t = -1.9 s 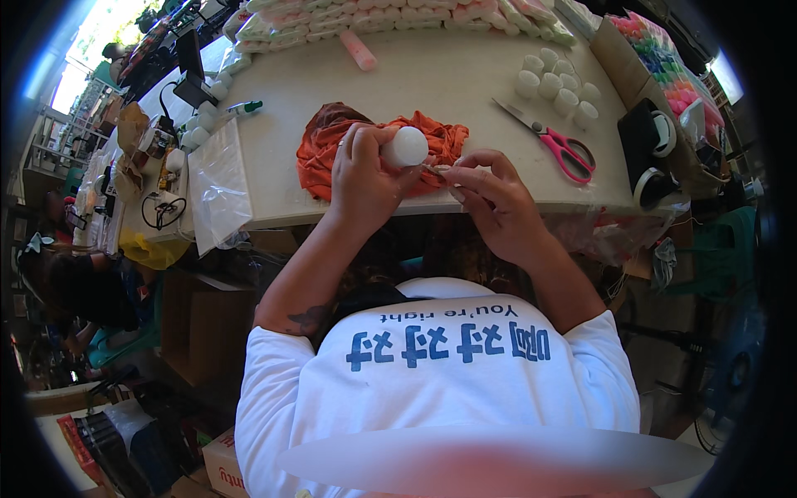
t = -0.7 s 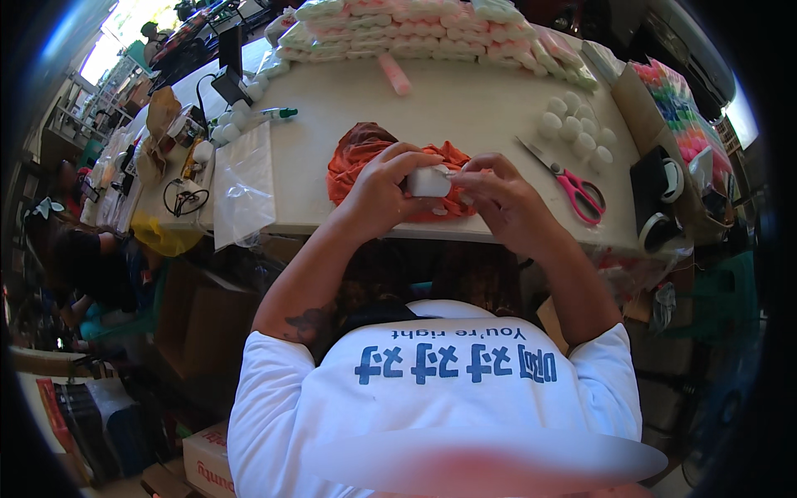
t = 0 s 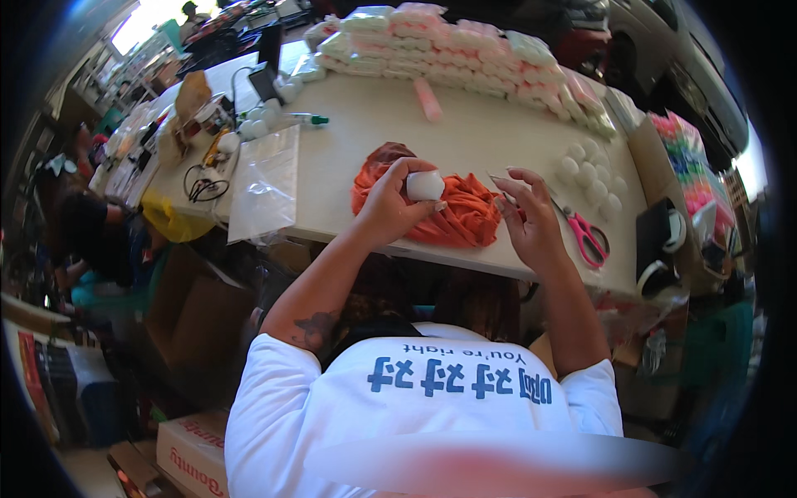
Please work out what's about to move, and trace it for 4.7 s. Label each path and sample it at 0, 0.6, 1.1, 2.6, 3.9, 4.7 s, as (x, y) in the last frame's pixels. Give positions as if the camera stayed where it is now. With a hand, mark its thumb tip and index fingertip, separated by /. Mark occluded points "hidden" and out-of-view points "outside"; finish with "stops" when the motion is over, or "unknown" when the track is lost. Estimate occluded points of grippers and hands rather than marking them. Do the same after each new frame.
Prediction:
small white candle: (425, 186) (432, 197) hidden (530, 146) stops
small white candle: hidden hidden hidden hidden (326, 107) (337, 266)
knife with red-orange handle: (514, 205) (484, 208) (484, 208) (502, 212) (504, 209) (376, 271)
left hand: (446, 207)/(431, 172) (414, 166)/(433, 170) (422, 208)/(412, 172) (259, 260)/(277, 246) (328, 111)/(321, 91) (353, 288)/(339, 229)
right hand: (504, 202)/(498, 181) (435, 215)/(419, 179) (530, 144)/(538, 125) (505, 223)/(501, 188) (500, 237)/(495, 203) (395, 274)/(378, 252)

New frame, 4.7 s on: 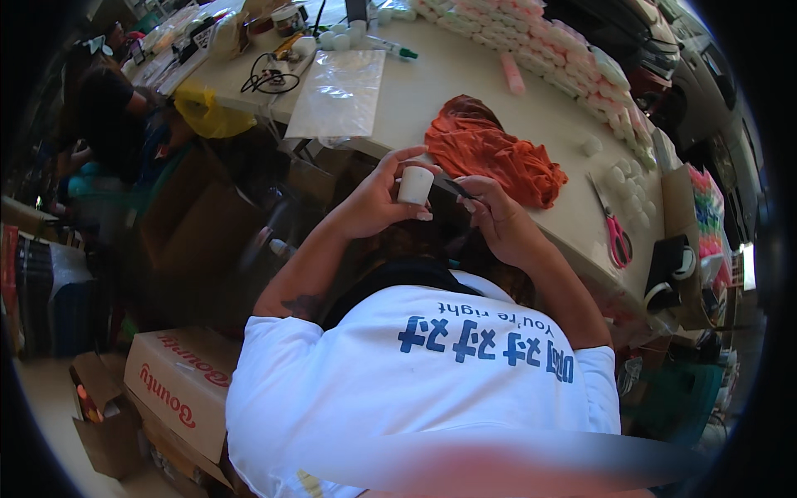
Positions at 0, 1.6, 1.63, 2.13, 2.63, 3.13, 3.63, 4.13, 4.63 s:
small white candle: (415, 186) (375, 192) (375, 186) (374, 187) (372, 194) (379, 190) (382, 190) (416, 159) (486, 137)
knife with red-orange handle: (471, 195) (415, 187) (415, 184) (421, 197) (423, 190) (429, 191) (428, 207) (482, 162) (559, 181)
left hand: (425, 212)/(427, 152) (385, 213)/(373, 166) (384, 211)/(374, 164) (386, 210)/(379, 163) (381, 216)/(374, 170) (391, 213)/(383, 168) (394, 214)/(387, 166) (427, 182)/(420, 141) (489, 153)/(494, 119)
right hand: (469, 209)/(460, 183) (413, 197)/(387, 180) (411, 198)/(384, 184) (407, 206)/(382, 194) (412, 206)/(384, 191) (418, 204)/(392, 191) (416, 210)/(395, 199) (474, 171)/(463, 154) (555, 177)/(547, 161)

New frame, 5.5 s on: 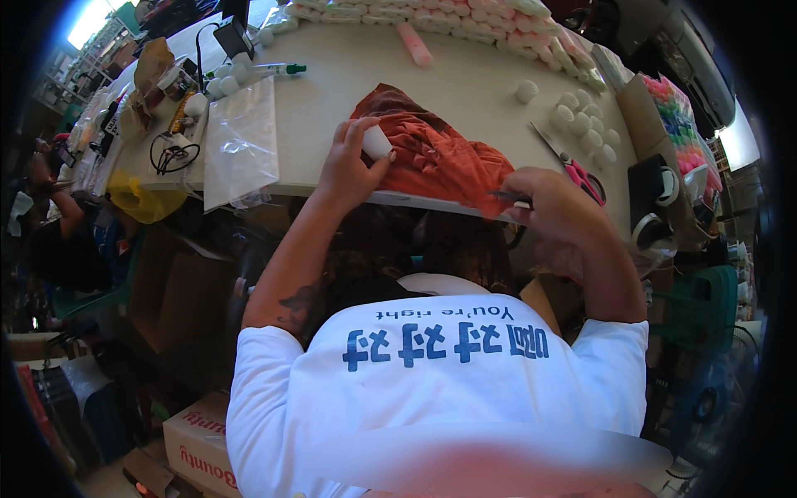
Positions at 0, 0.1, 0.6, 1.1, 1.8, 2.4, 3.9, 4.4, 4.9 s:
small white candle: (375, 142) (382, 145) (388, 145) (396, 124) (406, 133) (408, 133) (412, 133) (407, 138) (407, 140)
knife with red-orange handle: (523, 199) (527, 162) (499, 85) (495, 113) (458, 135) (459, 146) (462, 152) (463, 151) (461, 131)
orange cloth: (436, 152) (421, 144) stops
left hand: (391, 154)/(377, 119) (394, 157)/(383, 121) (397, 161)/(387, 123) (417, 137)/(398, 106) (424, 152)/(408, 112) (418, 152)/(405, 112) (418, 155)/(408, 114) (423, 157)/(414, 115) (423, 159)/(406, 120)
right hand: (510, 194)/(508, 180) (503, 182)/(505, 168) (487, 88)/(493, 78) (467, 99)/(477, 84) (452, 133)/(441, 123) (446, 143)/(430, 139) (451, 150)/(427, 143) (449, 148)/(427, 143) (445, 141)/(428, 133)

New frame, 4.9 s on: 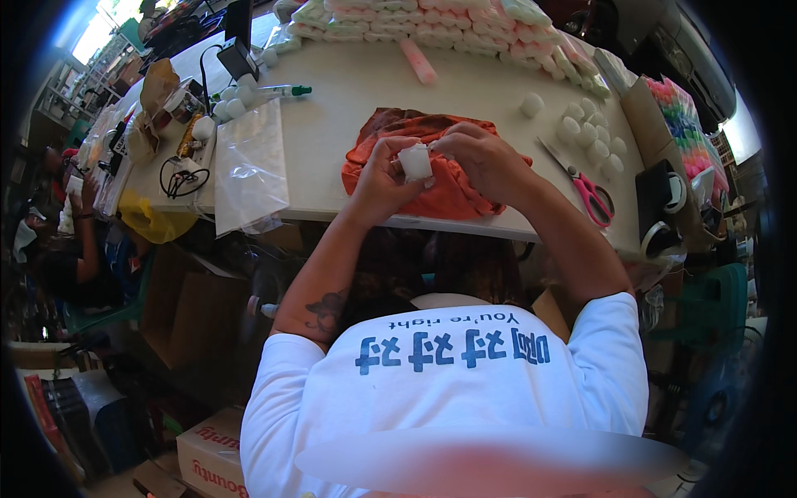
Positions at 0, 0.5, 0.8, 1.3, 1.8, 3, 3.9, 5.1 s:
knife with red-orange handle: (468, 152) (469, 171) (467, 172) (470, 171) (473, 156) (482, 173) (473, 156) (484, 151)
left hand: (431, 181)/(413, 141) (430, 183)/(414, 144) (429, 182)/(413, 143) (432, 181)/(423, 140) (429, 183)/(418, 141) (443, 170)/(425, 123) (428, 173)/(415, 139) (423, 172)/(420, 139)
right hand: (452, 162)/(436, 155) (453, 178)/(429, 171) (453, 180)/(432, 174) (453, 175)/(433, 170) (460, 176)/(441, 165) (478, 176)/(466, 163) (471, 160)/(458, 148) (467, 155)/(447, 140)

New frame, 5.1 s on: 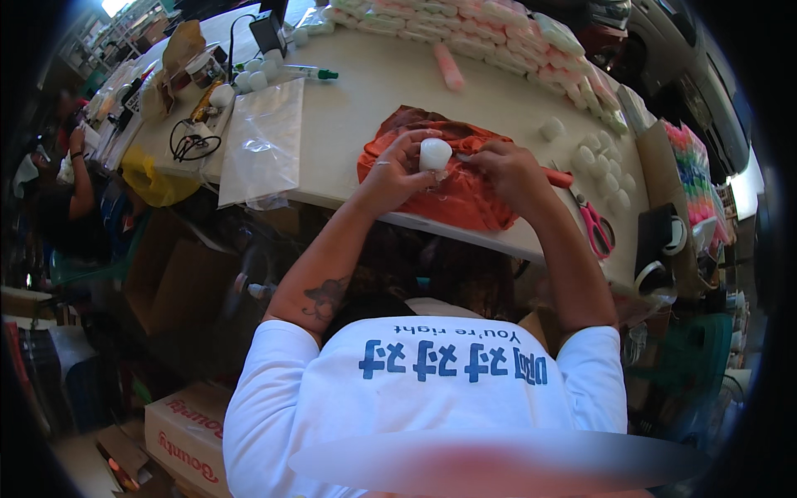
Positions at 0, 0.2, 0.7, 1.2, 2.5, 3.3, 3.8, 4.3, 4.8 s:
small white candle: (435, 156) (440, 161) (434, 151) (436, 157) (436, 160) (438, 158) (445, 167) (444, 170) (442, 159)
knife with red-orange handle: (501, 166) (500, 170) (494, 163) (510, 165) (470, 188) (483, 174) (488, 189) (489, 187) (492, 173)
left hand: (439, 176)/(440, 143) (447, 183)/(443, 149) (439, 170)/(434, 130) (440, 178)/(430, 134) (445, 182)/(433, 140) (448, 180)/(438, 137) (446, 186)/(445, 144) (445, 192)/(441, 149) (437, 177)/(422, 139)
right hand: (483, 167)/(467, 148) (464, 180)/(449, 138) (477, 167)/(470, 140) (503, 164)/(498, 150) (452, 184)/(447, 168) (472, 173)/(466, 153) (475, 175)/(467, 164) (476, 174)/(472, 164) (445, 165)/(450, 129)

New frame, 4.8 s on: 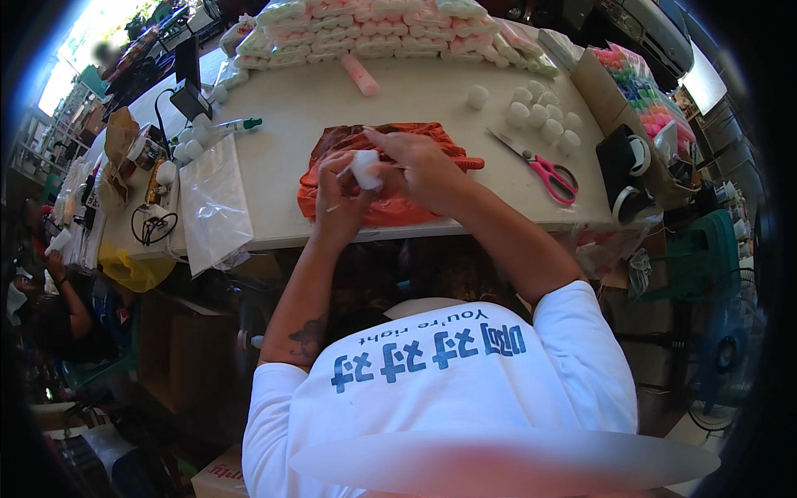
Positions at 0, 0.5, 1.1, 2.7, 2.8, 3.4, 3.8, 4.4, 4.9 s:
small white candle: (477, 97) (477, 97) (399, 152) (365, 178) (366, 179) (364, 173) (363, 173) (372, 178) (375, 178)
small white candle: (366, 169) (493, 105) stops
knife with red-orange handle: (430, 163) (430, 163) (430, 163) (419, 184) (417, 185) (416, 182) (422, 174) (428, 175) (431, 180)
left hand: (376, 186)/(350, 155) (370, 182)/(358, 159) (395, 201)/(359, 138) (389, 193)/(366, 159) (389, 194)/(366, 159) (390, 193)/(364, 154) (391, 191)/(366, 155) (390, 196)/(372, 157) (390, 195)/(376, 157)
right hand: (376, 172)/(371, 137) (493, 108)/(492, 82) (418, 156)/(390, 131) (421, 199)/(394, 176) (421, 200)/(395, 175) (422, 197)/(394, 176) (429, 190)/(401, 160) (420, 184)/(388, 179) (422, 194)/(394, 185)

